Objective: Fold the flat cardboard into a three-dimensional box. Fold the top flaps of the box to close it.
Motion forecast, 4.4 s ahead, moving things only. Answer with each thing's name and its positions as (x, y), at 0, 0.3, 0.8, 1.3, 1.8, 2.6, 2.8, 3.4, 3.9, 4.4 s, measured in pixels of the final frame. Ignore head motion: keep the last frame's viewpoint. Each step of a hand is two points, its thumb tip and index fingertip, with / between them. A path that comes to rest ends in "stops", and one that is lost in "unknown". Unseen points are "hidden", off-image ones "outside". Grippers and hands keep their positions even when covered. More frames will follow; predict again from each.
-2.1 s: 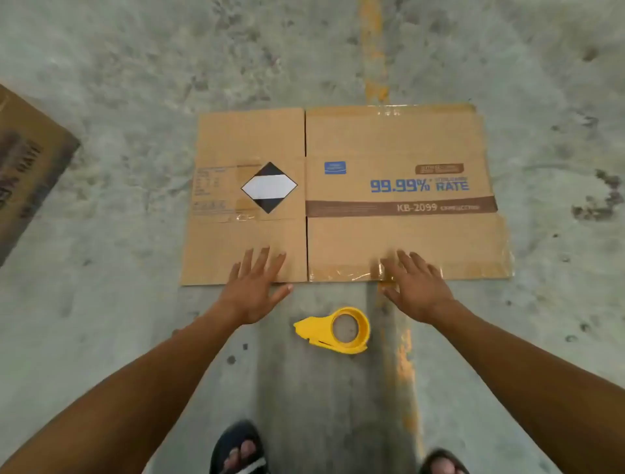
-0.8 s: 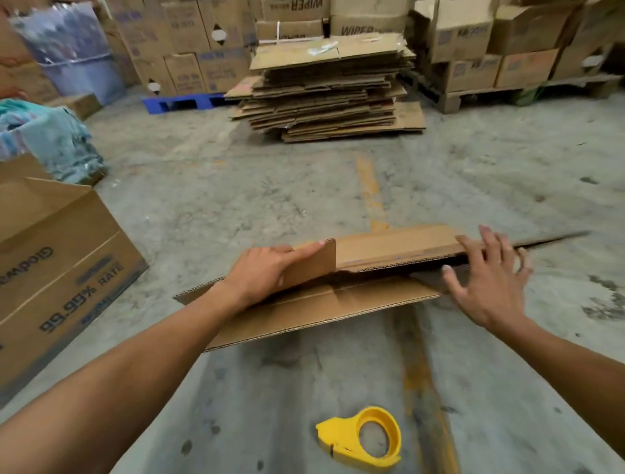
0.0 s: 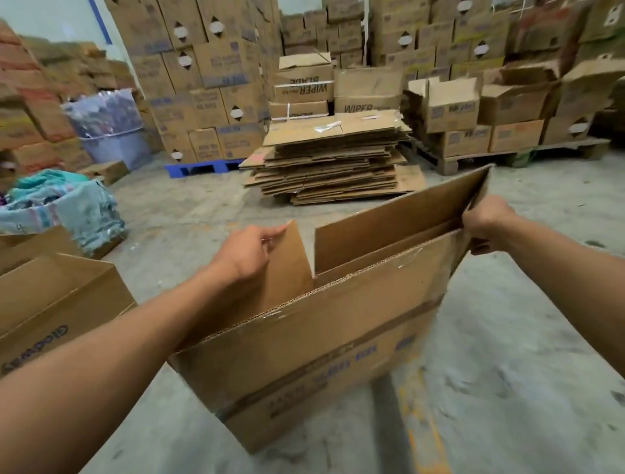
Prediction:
brown cardboard box with blue print: (334, 318) (350, 331) (355, 338) (366, 312) (368, 327) (384, 347) (381, 348) (388, 354) (394, 352) (388, 355)
left hand: (265, 240)/(284, 221) (249, 245)/(260, 233) (278, 249)/(268, 225) (286, 223)/(286, 206) (261, 232)/(257, 219) (308, 250)/(299, 223) (305, 237)/(305, 254) (327, 349)/(321, 316) (324, 356)/(324, 320) (336, 346)/(323, 325)
right hand: (471, 224)/(468, 226) (484, 225)/(478, 221) (484, 253)/(485, 208) (529, 291)/(542, 228) (554, 306)/(518, 243) (472, 317)/(479, 270) (451, 306)/(470, 295) (470, 371)/(475, 371) (425, 227)/(414, 186) (401, 310)/(418, 305)

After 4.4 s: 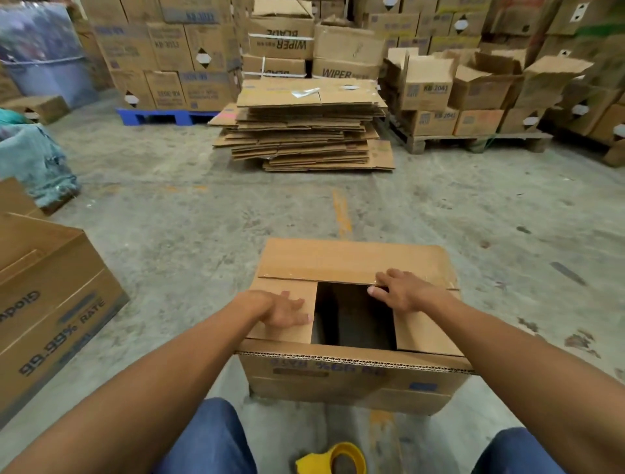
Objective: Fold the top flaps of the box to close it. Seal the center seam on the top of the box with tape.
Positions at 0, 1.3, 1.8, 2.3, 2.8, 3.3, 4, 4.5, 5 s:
brown cardboard box with blue print: (353, 321) (359, 325) (364, 333) (369, 333) (371, 328) (372, 326) (360, 334) (366, 343) (366, 343)
yellow tape dispenser with clear tape: (332, 460) (332, 460) (332, 460) (332, 460) (332, 460) (327, 465) (360, 264) (389, 272) (424, 287)
left hand: (316, 317)/(303, 298) (287, 290)/(275, 273) (292, 297)/(278, 279) (313, 308)/(306, 281) (312, 307)/(306, 282) (312, 307)/(307, 281) (314, 304)/(310, 279) (342, 239)/(349, 267) (380, 254)/(388, 278)
right hand: (369, 287)/(381, 282) (422, 298)/(429, 278) (424, 309)/(433, 285) (317, 432)/(301, 415) outside/(315, 445) outside/(315, 444) (373, 244)/(346, 233) (396, 243)/(375, 233) (443, 255)/(409, 238)

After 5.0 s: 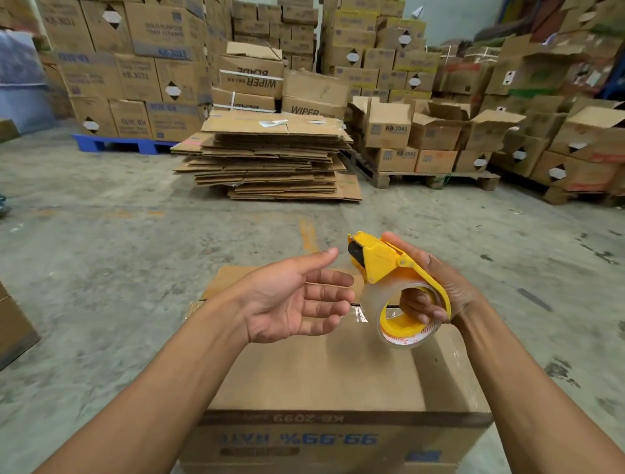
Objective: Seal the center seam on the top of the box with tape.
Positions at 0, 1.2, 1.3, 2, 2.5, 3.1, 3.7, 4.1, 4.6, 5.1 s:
brown cardboard box with blue print: (332, 371) (332, 371) (332, 371) (332, 371) (332, 371) (332, 371) (339, 374) (345, 376) (355, 385) (351, 389)
yellow tape dispenser with clear tape: (398, 287) (375, 339) (347, 319) (296, 299) (290, 298) (287, 303) (286, 303) (289, 301) (313, 307) (356, 314)
left hand: (342, 252)/(353, 285) (244, 323)/(245, 330) (221, 301)/(225, 310) (196, 303)/(201, 312) (196, 306)/(196, 316) (181, 322)/(174, 331) (223, 322)/(206, 287) (232, 325)/(227, 287) (243, 330)/(234, 297) (258, 326)/(256, 290)
right hand: (418, 251)/(376, 236) (370, 324)/(339, 299) (339, 308)/(312, 287) (274, 293)/(262, 281) (269, 296)/(256, 285) (263, 302)/(251, 290) (262, 303)/(249, 292) (265, 303)/(251, 291) (298, 301)/(278, 291) (334, 313)/(316, 300)

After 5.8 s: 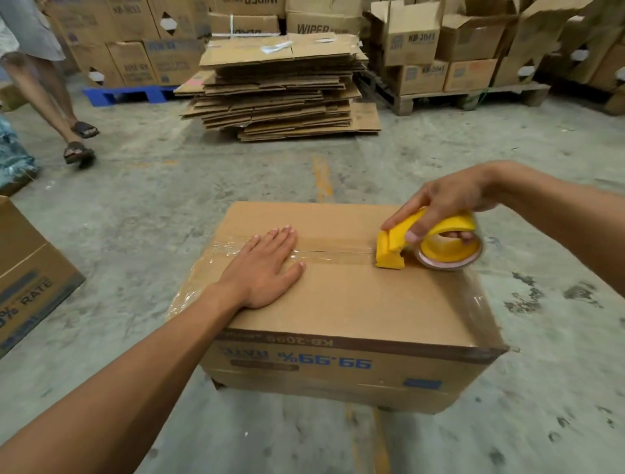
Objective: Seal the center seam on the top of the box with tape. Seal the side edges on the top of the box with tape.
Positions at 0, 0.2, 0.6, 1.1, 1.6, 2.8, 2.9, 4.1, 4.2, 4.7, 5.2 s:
brown cardboard box with blue print: (337, 305) (331, 303) (319, 302) (300, 297) (291, 286) (293, 280) (293, 279) (328, 296) stops
yellow tape dispenser with clear tape: (430, 240) (441, 240) (440, 239) (548, 244) (555, 252) (579, 375) (577, 374) (483, 237) (485, 234) (492, 261) (594, 329)
left hand: (301, 263)/(294, 228) (305, 261)/(298, 226) (385, 271)/(372, 235) (389, 271)/(378, 233) (494, 282)/(465, 237) (496, 285)/(487, 248) (498, 286)/(494, 259) (429, 176)/(419, 234) (436, 184)/(426, 237) (422, 245)/(431, 250) (347, 229)/(348, 235)
right hand: (411, 243)/(385, 232) (422, 245)/(397, 234) (418, 242)/(395, 231) (530, 245)/(491, 233) (539, 253)/(499, 237) (549, 370)/(526, 357) (547, 372)/(521, 355) (499, 192)/(462, 195) (494, 189)/(467, 206) (508, 225)/(454, 212) (590, 295)/(532, 262)

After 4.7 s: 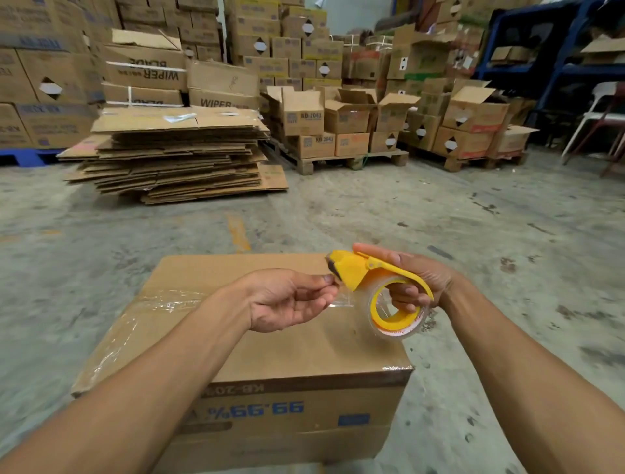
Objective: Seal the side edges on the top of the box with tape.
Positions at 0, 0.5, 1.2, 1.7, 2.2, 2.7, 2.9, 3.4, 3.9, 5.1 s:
brown cardboard box with blue print: (249, 357) (249, 357) (249, 357) (249, 357) (249, 357) (249, 357) (249, 357) (259, 344) stops
yellow tape dispenser with clear tape: (383, 289) (456, 329) (414, 321) (390, 321) (390, 317) (391, 320) (390, 320) (389, 321) (390, 327) outside
left hand: (330, 285)/(337, 288) (266, 280)/(267, 286) (365, 240)/(364, 246) (361, 242)/(364, 249) (359, 233)/(362, 241) (360, 248)/(365, 253) (352, 233)/(340, 216) (363, 244)/(353, 262) (361, 278)/(380, 275) (391, 320)/(411, 309)
right hand: (387, 259)/(350, 254) (446, 304)/(411, 285) (400, 281)/(403, 268) (376, 283)/(386, 267) (377, 280)/(384, 264) (379, 283)/(388, 266) (378, 283)/(387, 265) (374, 285)/(383, 268) (377, 290)/(380, 275) (416, 431)/(421, 386)

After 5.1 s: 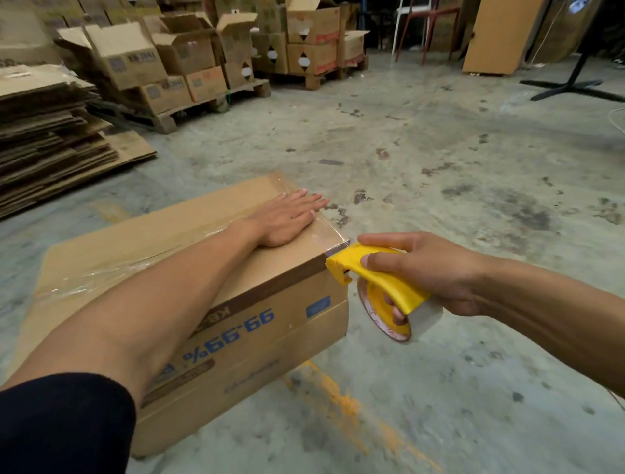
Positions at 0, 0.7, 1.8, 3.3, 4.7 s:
brown cardboard box with blue print: (205, 303) (221, 306) (231, 294) (309, 258) (309, 258)
yellow tape dispenser with clear tape: (383, 288) (395, 378) (336, 397) (397, 235) (412, 272)
left hand: (314, 211)/(326, 197) (336, 233)/(344, 216) (106, 380)/(98, 314) (332, 205)/(344, 240) (205, 295)/(203, 298)
right hand: (362, 259)/(354, 233) (366, 354)/(380, 369) (303, 383)/(301, 381) (382, 190)/(384, 211) (409, 240)/(357, 237)

